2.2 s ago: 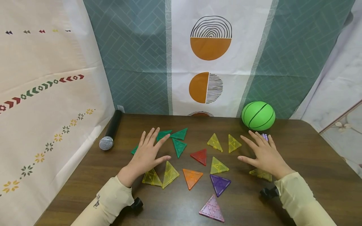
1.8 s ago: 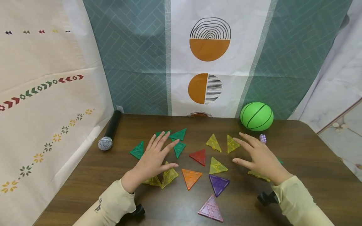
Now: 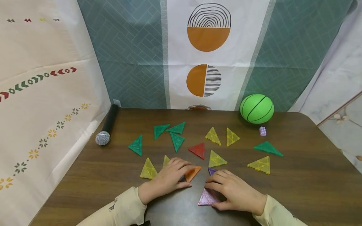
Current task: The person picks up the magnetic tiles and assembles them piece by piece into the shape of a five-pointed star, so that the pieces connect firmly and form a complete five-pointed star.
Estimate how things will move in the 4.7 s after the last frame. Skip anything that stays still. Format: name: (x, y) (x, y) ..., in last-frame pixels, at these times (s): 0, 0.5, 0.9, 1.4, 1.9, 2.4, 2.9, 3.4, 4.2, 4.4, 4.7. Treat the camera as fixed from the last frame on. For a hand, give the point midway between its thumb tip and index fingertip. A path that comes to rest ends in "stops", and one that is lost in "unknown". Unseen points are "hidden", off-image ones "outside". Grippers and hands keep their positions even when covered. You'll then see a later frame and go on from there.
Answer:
orange triangle tile: (192, 173) (191, 174) (192, 175) (194, 175) (194, 175) (196, 176) (198, 175) (200, 174) stops
pink triangle tile: (208, 198) (205, 185) (202, 182) (203, 181) (204, 182) (206, 182) (208, 182) (210, 179) stops
purple triangle tile: (212, 171) (212, 171) (212, 171) (216, 173) (217, 175) (217, 176) (215, 175) (219, 173) stops
left hand: (192, 176) (191, 179) (193, 180) (194, 181) (194, 182) (196, 182) (198, 182) (199, 180) (200, 179) (201, 179) (201, 173)
right hand: (207, 196) (206, 185) (203, 183) (206, 181) (212, 183) (213, 181) (213, 179) (214, 162) (212, 171) stops

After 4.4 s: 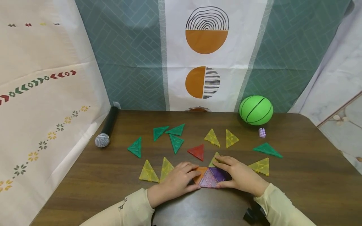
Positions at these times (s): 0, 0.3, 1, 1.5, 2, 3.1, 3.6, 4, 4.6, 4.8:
orange triangle tile: (200, 174) (198, 173) (197, 175) (197, 175) (197, 175) (198, 170) (199, 168) stops
pink triangle tile: (209, 181) (209, 181) (209, 181) (209, 181) (209, 181) (207, 176) (207, 174) stops
purple triangle tile: (218, 174) (218, 174) (218, 174) (218, 174) (218, 174) (216, 171) (216, 168) stops
yellow equilateral triangle tile: (215, 161) (215, 162) (215, 161) (215, 161) (215, 162) (215, 158) (214, 156) stops
left hand: (199, 181) (199, 175) (199, 156) (199, 158) (200, 161) (200, 170) (200, 168) (200, 166) (207, 159) (215, 157)

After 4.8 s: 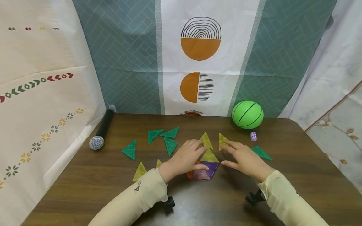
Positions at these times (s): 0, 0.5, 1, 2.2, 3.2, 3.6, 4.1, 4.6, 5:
yellow right triangle tile: (253, 167) (253, 167) (253, 167) (255, 168) (255, 170) (253, 173) (252, 173) (248, 171) (244, 169)
green triangle tile: (260, 153) (260, 153) (260, 153) (258, 150) (257, 151) (258, 153) (255, 155) (255, 156) (252, 157)
left hand: (208, 158) (228, 160) (245, 168) (251, 180) (251, 182) (245, 182) (243, 179) (242, 174) (238, 171)
right hand: (220, 155) (239, 149) (253, 149) (256, 154) (256, 154) (256, 156) (257, 159) (256, 160) (253, 162)

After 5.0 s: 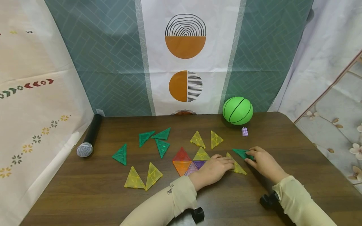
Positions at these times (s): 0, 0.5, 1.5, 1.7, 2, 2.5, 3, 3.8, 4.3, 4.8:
yellow right triangle tile: (215, 139) (215, 139) (215, 139) (215, 139) (215, 139) (215, 139) (214, 139) (204, 137) stops
left hand: (230, 168) (228, 167) (221, 159) (216, 151) (204, 141) (196, 138) (196, 142) stops
right hand: (244, 158) (240, 161) (238, 156) (236, 150) (229, 143) (220, 136) (211, 142) (203, 140) stops

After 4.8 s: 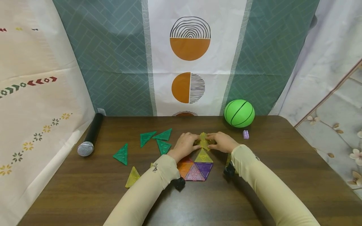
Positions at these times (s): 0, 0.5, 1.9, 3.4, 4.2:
yellow right triangle tile: (132, 176) (132, 176) (132, 176) (136, 180) (142, 181)
left hand: (200, 145) (193, 137) (149, 133) (139, 178) (145, 186)
right hand: (205, 143) (205, 134) (171, 143) (155, 171) (156, 176)

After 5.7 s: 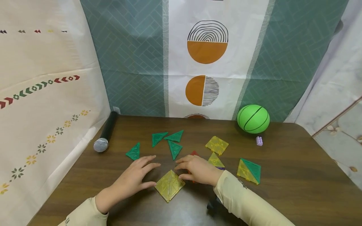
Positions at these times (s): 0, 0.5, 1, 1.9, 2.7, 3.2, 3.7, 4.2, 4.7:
green triangle tile: (135, 152) (135, 152) (136, 156) (143, 159) (158, 160) (164, 159) stops
green triangle tile: (175, 149) (175, 149) (174, 150) (173, 152) (172, 156) stops
left hand: (157, 176) (140, 158) (140, 156) (146, 162) (161, 164) (166, 163) (167, 162) (164, 155) (162, 140)
right hand: (175, 174) (174, 154) (173, 154) (174, 159) (172, 163) (171, 164) (170, 165) (175, 157) (177, 140)

